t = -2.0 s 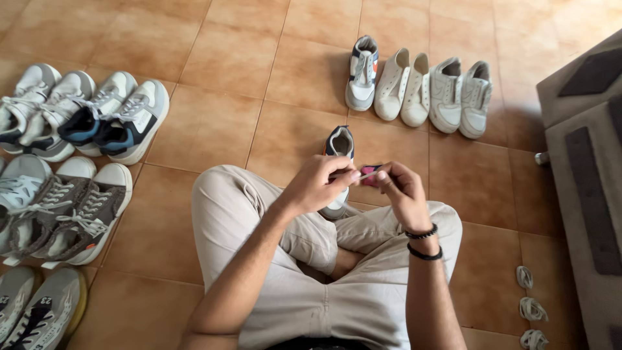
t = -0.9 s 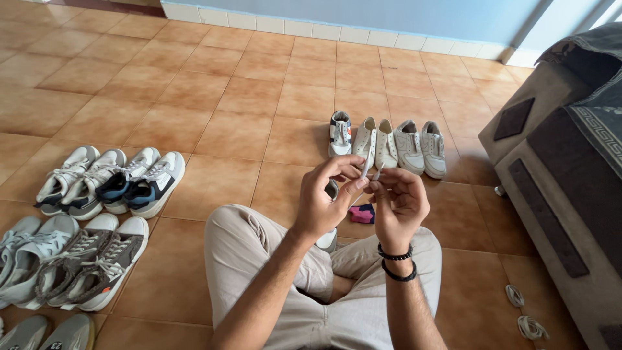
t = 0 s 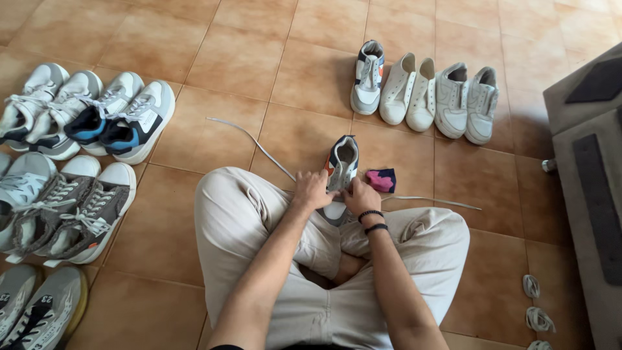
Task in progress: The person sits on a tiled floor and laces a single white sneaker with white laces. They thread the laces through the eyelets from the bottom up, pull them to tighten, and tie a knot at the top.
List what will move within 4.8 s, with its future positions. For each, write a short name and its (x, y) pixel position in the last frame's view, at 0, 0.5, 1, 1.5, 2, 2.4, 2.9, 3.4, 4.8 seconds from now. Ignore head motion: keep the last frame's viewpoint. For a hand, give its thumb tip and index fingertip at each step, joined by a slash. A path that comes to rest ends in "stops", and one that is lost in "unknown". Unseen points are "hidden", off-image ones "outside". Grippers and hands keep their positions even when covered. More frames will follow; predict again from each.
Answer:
white sneaker with navy and orange panels: (339, 180) (334, 178) (335, 178) (354, 182) (354, 182) (354, 182) (354, 182) (354, 182) (337, 170)
white shoelace: (336, 194) (335, 195) (333, 195) (360, 186) (406, 192) (454, 174) (444, 181) (451, 169) (336, 184)
left hand: (337, 194)/(323, 178) (328, 191)/(320, 178) (327, 191)/(318, 182) (346, 176)/(343, 180) (419, 176)/(412, 179) (456, 170)/(455, 164) (453, 151)/(435, 140) (460, 155)/(435, 156) (331, 182)/(326, 182)
right hand: (341, 189)/(351, 188) (340, 195)/(349, 195) (347, 195)/(352, 197) (376, 183)/(374, 188) (463, 176)/(452, 186) (461, 169)/(462, 169) (466, 160)/(486, 147) (460, 153)/(468, 157) (342, 181)/(355, 165)

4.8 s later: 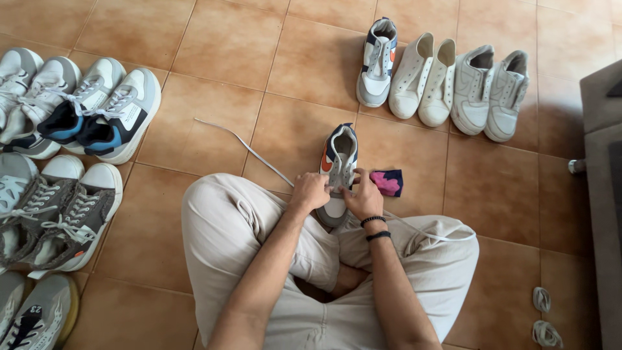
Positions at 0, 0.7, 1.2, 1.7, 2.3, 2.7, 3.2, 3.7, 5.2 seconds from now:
white sneaker with navy and orange panels: (337, 175) (337, 173) (336, 176) (350, 177) (350, 177) (350, 177) (350, 177) (350, 177) (339, 186)
white shoelace: (335, 192) (335, 190) (336, 193) (366, 197) (468, 239) (460, 229) (485, 221) (482, 232) (339, 203)
left hand: (330, 188)/(325, 188) (329, 186)/(324, 187) (326, 189)/(322, 191) (354, 197)/(351, 195) (459, 252)/(454, 243) (469, 225)/(474, 219) (483, 238)/(478, 204) (484, 248)/(481, 216) (335, 199)/(323, 181)
right hand: (342, 188)/(356, 170) (344, 188)/(356, 169) (346, 190)/(357, 181) (381, 191)/(376, 192) (494, 234)/(475, 239) (468, 221)/(477, 216) (472, 216)/(486, 213) (477, 218)/(488, 220) (349, 193)/(350, 189)

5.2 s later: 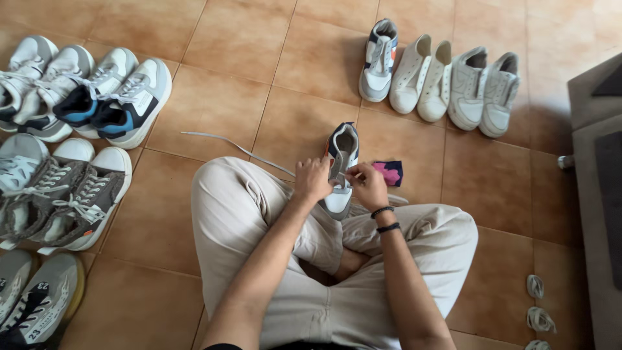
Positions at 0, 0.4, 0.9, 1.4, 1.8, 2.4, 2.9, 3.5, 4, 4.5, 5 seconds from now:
white sneaker with navy and orange panels: (340, 171) (336, 168) (336, 170) (335, 172) (336, 174) (335, 176) (329, 179) (329, 179) (329, 179) (331, 182) (330, 185)
white shoelace: (339, 187) (336, 177) (334, 180) (333, 182) (332, 183) (325, 177) (328, 185) (326, 182) (310, 179) (319, 189) (319, 189)
left hand: (336, 183)/(325, 165) (329, 179)/(321, 169) (329, 177)/(323, 172) (328, 179)/(323, 175) (328, 180)/(325, 177) (308, 166)/(304, 166) (307, 161)/(303, 157) (318, 170)/(312, 168) (257, 132)/(256, 121) (339, 124)/(339, 118) (344, 132)/(348, 142)
right hand: (350, 177)/(351, 173) (342, 174)/(342, 171) (342, 174)/(340, 172) (340, 175)/(337, 172) (337, 179)/(336, 176) (334, 179)/(338, 178) (356, 186)/(355, 181) (343, 193)/(340, 182) (343, 173)/(339, 168) (332, 165)/(332, 165) (332, 162)/(330, 163)

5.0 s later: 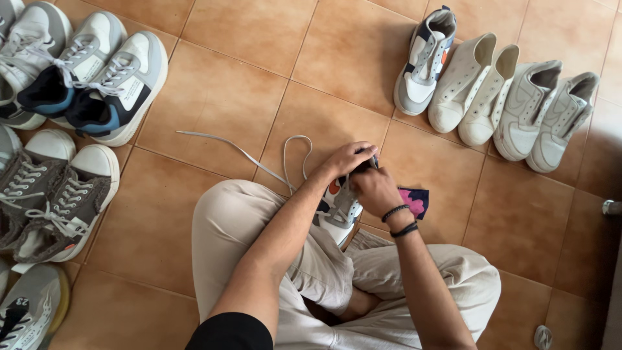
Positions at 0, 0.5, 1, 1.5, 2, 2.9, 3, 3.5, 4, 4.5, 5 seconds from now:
white sneaker with navy and orange panels: (345, 196) (348, 196) (348, 196) (345, 196) (349, 204) (345, 202) (345, 202) (348, 199) (353, 204) (364, 228) (364, 228)
white shoelace: (335, 214) (335, 214) (335, 214) (335, 214) (334, 217) (337, 214) (337, 214) (337, 214) (337, 214) (345, 220) (356, 247)
left hand: (375, 149)/(376, 158) (373, 146)/(375, 158) (373, 141)/(371, 139) (339, 201)/(328, 192) (330, 208)/(325, 203) (326, 201)/(327, 191) (326, 200)/(325, 195) (329, 203)/(321, 198) (328, 191)/(331, 184) (342, 218)/(341, 220) (368, 298)/(363, 296)
right hand: (355, 186)/(353, 186) (358, 183)/(359, 176) (364, 175)/(367, 169) (360, 209)/(363, 200) (349, 220)/(351, 217) (351, 184)/(353, 183) (352, 185)/(354, 184) (352, 176)/(355, 175) (384, 169)/(386, 167) (372, 220)/(374, 214) (349, 233)/(355, 232)

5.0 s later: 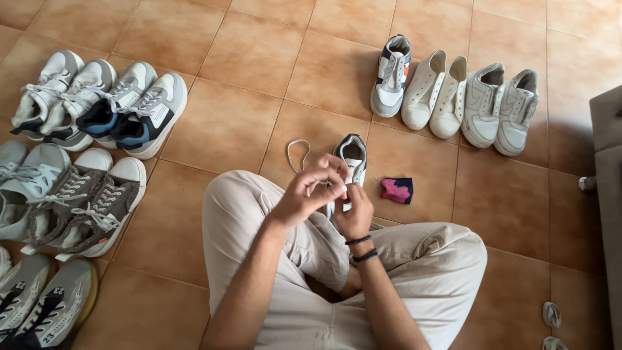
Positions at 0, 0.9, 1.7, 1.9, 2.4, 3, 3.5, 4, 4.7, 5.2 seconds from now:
white shoelace: (342, 194) (334, 190) (307, 198) (308, 198) (312, 194) (314, 193) (356, 190) (362, 188) (346, 190) (358, 190)
left hand: (342, 189)/(341, 195) (348, 158)/(350, 157) (343, 192)/(347, 185) (345, 191)/(348, 184) (346, 189)/(348, 183) (346, 191)/(349, 185) (348, 188)/(349, 186) (351, 188)/(347, 187) (342, 183)/(337, 189) (345, 190)/(343, 188)
right hand: (339, 192)/(342, 190) (363, 182)/(369, 176) (359, 186)/(366, 175) (360, 186)/(366, 175) (361, 186)/(366, 174) (360, 186)/(365, 174) (359, 187)/(363, 180) (375, 188)/(381, 188) (358, 193)/(365, 190) (400, 189)/(403, 188)

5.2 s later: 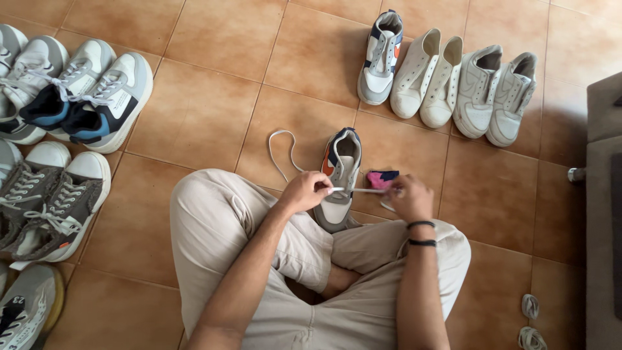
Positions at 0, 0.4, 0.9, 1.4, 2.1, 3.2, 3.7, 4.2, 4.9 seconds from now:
left hand: (332, 190)/(330, 188) (328, 182)/(330, 184) (331, 186)/(327, 180) (339, 192)/(331, 188) (329, 187)/(324, 183) (327, 187)/(320, 189) (324, 162)/(327, 149) (345, 132)/(349, 130) (343, 126)/(347, 130)
right hand: (390, 188)/(393, 188) (355, 188)/(361, 189) (348, 189)/(356, 187) (358, 190)/(363, 191) (352, 189)/(358, 188) (349, 190)/(354, 190) (350, 159)/(346, 151) (343, 159)/(342, 158) (341, 155)/(343, 148)

